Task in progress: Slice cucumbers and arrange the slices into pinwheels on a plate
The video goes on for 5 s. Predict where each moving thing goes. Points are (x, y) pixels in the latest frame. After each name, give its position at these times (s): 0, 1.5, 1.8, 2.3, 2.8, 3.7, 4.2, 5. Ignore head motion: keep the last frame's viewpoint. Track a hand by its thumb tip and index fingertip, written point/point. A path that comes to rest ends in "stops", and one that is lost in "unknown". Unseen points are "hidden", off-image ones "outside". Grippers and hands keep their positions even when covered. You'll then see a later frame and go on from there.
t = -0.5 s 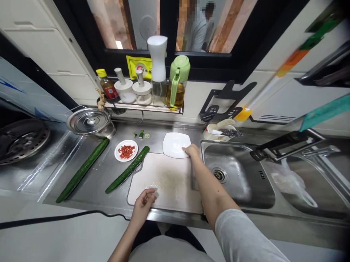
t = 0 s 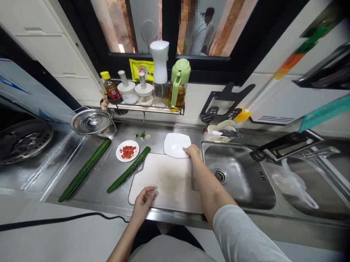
long cucumber with a trimmed end: (130, 170) (131, 171) (139, 183) (142, 187) stops
black-handled cleaver: (195, 181) (198, 180) (197, 179) (196, 182) (192, 180) (177, 182) (175, 183) (174, 183)
left hand: (154, 193)/(154, 190) (143, 165)/(141, 156) (150, 183)/(153, 173) (154, 189)/(158, 180) (163, 190)/(163, 179) (167, 185)/(172, 180) (167, 186)/(172, 181) (167, 188)/(172, 183)
right hand: (182, 149)/(189, 149) (200, 192)/(205, 189) (198, 193)/(204, 190) (199, 193)/(203, 192) (198, 192)/(199, 188) (186, 194)/(186, 196) (188, 200)/(184, 200) (186, 201)/(182, 200)

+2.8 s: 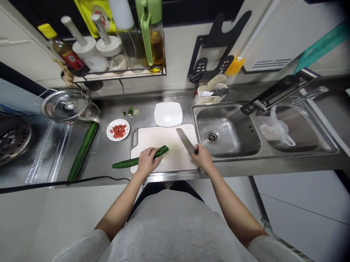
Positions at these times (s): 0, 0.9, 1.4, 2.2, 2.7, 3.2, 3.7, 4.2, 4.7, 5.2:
black-handled cleaver: (188, 144) (174, 146) (173, 146) (172, 146) (172, 146) (173, 147) (172, 147) (171, 146) (173, 147) (181, 146)
left hand: (160, 157)/(159, 148) (164, 153)/(168, 147) (164, 153)/(168, 148) (165, 155)/(168, 150) (165, 156)/(169, 150) (166, 156)/(169, 151) (165, 156)/(169, 151) (165, 156)/(169, 151) (165, 154)/(168, 149) (167, 140)/(165, 136)
right hand: (194, 153)/(194, 149) (182, 156)/(182, 158) (184, 160)/(181, 161) (182, 162)/(179, 162) (183, 162)/(179, 161) (183, 161)/(179, 161) (181, 160)/(178, 162) (180, 160)/(177, 160) (181, 158)/(180, 159) (189, 150)/(184, 144)

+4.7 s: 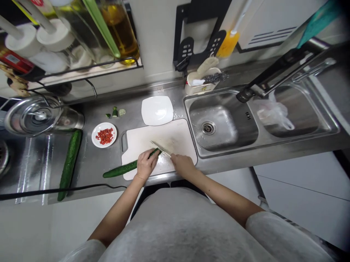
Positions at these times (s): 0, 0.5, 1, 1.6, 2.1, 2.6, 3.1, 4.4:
long cucumber with a trimmed end: (132, 165) (124, 168) (124, 168) (124, 168) (124, 168) (129, 165) (131, 165) (132, 164)
black-handled cleaver: (164, 149) (171, 148) (171, 149) (170, 148) (172, 146) (167, 147) (165, 150) (162, 150)
thin round cucumber slice: hidden (162, 145) (161, 146) (148, 136) (143, 134) stops
left hand: (157, 156)/(159, 150) (155, 143)/(153, 137) (157, 141)/(156, 141) (147, 135)/(146, 135) (139, 133)/(139, 132) (155, 154)/(158, 150) stops
right hand: (173, 159)/(173, 159) (181, 150)/(176, 144) (179, 150)/(174, 145) (182, 149)/(176, 143) (184, 151)/(181, 144) (175, 156)/(176, 159) (174, 161)/(174, 161) (176, 162)/(172, 162)

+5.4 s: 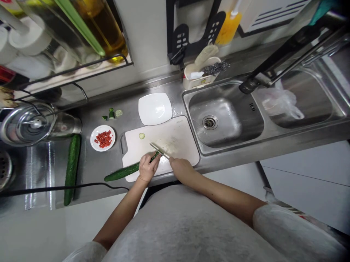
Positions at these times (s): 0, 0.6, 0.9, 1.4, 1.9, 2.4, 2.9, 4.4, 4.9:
black-handled cleaver: (162, 151) (162, 151) (162, 150) (164, 150) (171, 149) (173, 155) (174, 153) (167, 150) (164, 153)
thin round cucumber slice: hidden hidden hidden hidden (162, 147) (163, 151) (143, 137) stops
left hand: (158, 159)/(161, 154) (158, 159)/(161, 154) (158, 159)/(161, 154) (157, 158)/(159, 152) (155, 151)/(152, 144) (161, 151)/(161, 149) (140, 139)/(139, 134) (156, 156)/(159, 151) (156, 156)/(160, 151)
right hand: (175, 163)/(172, 164) (174, 162)/(172, 162) (173, 162)/(172, 162) (173, 159)/(174, 159) (181, 152)/(178, 146) (183, 156)/(179, 149) (190, 157)/(186, 151) (176, 158)/(178, 158) (176, 164)/(176, 163)

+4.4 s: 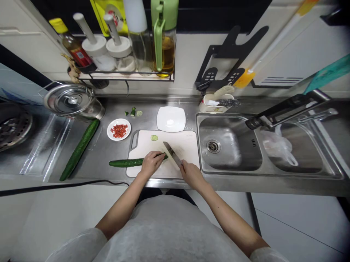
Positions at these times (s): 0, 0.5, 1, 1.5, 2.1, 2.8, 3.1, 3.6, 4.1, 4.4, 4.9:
left hand: (163, 158)/(166, 154) (163, 159)/(166, 155) (163, 160)/(166, 157) (163, 161)/(166, 158) (163, 162)/(167, 159) (163, 163)/(167, 159) (163, 163)/(167, 159) (163, 163)/(166, 159) (163, 163)/(166, 159) (163, 161)/(166, 157) (156, 147)/(157, 142)
right hand: (181, 165)/(182, 166) (180, 170)/(179, 170) (181, 175)/(178, 173) (181, 174)/(177, 173) (180, 174)/(176, 173) (179, 173)/(175, 172) (178, 172)/(175, 171) (178, 171)/(175, 169) unknown

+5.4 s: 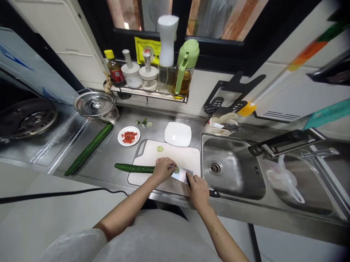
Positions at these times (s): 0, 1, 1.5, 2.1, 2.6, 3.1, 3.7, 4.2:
black-handled cleaver: (182, 175) (188, 174) (188, 167) (175, 172) (173, 173) stops
thin round cucumber slice: (177, 170) (163, 149) stops
left hand: (176, 166)/(176, 166) (160, 148)/(161, 147) (163, 165)/(166, 164) (164, 172)/(168, 169) stops
right hand: (189, 183)/(188, 173) (198, 185)/(197, 177) (190, 176)/(189, 181) (182, 186)/(181, 186) (182, 191)/(179, 190) (181, 192)/(178, 190) (181, 191)/(176, 189) (179, 189)/(176, 187)

